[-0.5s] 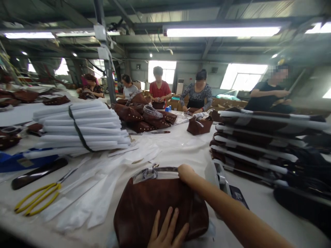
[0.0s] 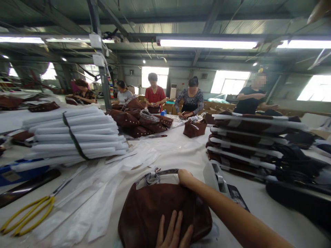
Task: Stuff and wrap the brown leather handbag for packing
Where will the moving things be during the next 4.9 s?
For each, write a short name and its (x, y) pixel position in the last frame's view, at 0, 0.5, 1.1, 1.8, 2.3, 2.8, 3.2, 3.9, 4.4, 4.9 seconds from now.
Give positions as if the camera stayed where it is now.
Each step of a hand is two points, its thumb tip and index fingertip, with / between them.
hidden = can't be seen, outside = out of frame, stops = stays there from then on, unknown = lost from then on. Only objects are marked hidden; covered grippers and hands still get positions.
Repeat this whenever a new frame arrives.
white tissue paper strip: hidden hidden hidden (179, 172) (181, 171) (193, 203) (194, 202) (195, 211) (194, 207) (194, 207)
left hand: (187, 238)/(192, 225) (187, 241)/(193, 227) (189, 245)/(193, 227) (189, 245)/(194, 226) (187, 245)/(193, 226) (187, 246)/(192, 228) (184, 238)/(191, 225) (183, 241)/(199, 226) stops

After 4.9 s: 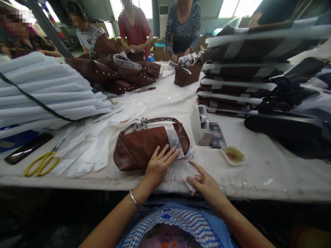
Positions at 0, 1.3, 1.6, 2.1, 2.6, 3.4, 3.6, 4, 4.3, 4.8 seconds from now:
left hand: (166, 160)/(179, 151) (171, 161)/(178, 152) (171, 160)/(177, 151) (168, 161)/(178, 153) (168, 161)/(178, 153) (172, 164)/(176, 156) (170, 164)/(176, 156) stops
right hand: (187, 177)/(188, 163) (171, 142)/(165, 135) (169, 142)/(166, 135) (193, 198)/(184, 171) (192, 181)/(182, 181) (183, 148)/(174, 146) (183, 147)/(174, 146) (181, 144)/(174, 145) (186, 154)/(179, 151) (188, 156)/(180, 152)

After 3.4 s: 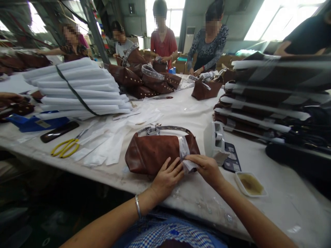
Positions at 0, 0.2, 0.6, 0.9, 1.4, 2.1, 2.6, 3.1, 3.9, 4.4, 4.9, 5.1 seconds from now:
white tissue paper strip: (185, 153) (185, 153) (184, 153) (185, 155) (184, 155) (185, 161) (185, 155) (184, 153) (184, 149) (185, 153) stops
left hand: (180, 177)/(186, 170) (178, 176)/(185, 170) (176, 177)/(186, 170) (178, 177)/(187, 169) (177, 178)/(187, 169) (180, 179)/(186, 172) (177, 179)/(185, 172) (177, 180)/(185, 172) (185, 163)/(187, 160) (186, 164)/(186, 152) stops
right hand: (195, 162)/(185, 159) (194, 162)/(185, 158) (193, 158)/(185, 157) (198, 170)/(191, 165) (200, 172)/(192, 167) (196, 187)/(185, 181) (197, 164)/(187, 157) (186, 155)/(186, 155) (184, 144)/(187, 142) (190, 145)/(192, 145) unknown

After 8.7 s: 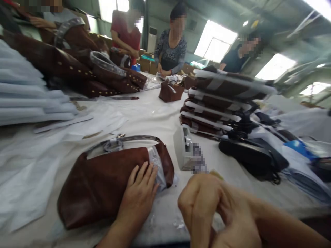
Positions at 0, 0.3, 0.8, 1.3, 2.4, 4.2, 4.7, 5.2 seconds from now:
brown leather handbag: (114, 183) (119, 180) (121, 179) (121, 178) (125, 176) hidden (126, 151) (125, 171)
left hand: (157, 183)/(157, 169) (158, 183)/(157, 168) (158, 183)/(156, 167) (158, 183)/(156, 168) (159, 187)/(160, 176) unknown

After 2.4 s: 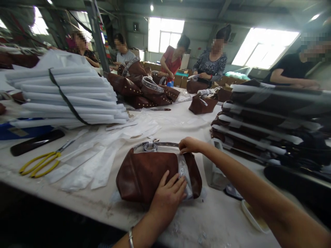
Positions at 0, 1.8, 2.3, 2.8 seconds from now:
brown leather handbag: (157, 174) hidden (159, 153) (159, 169)

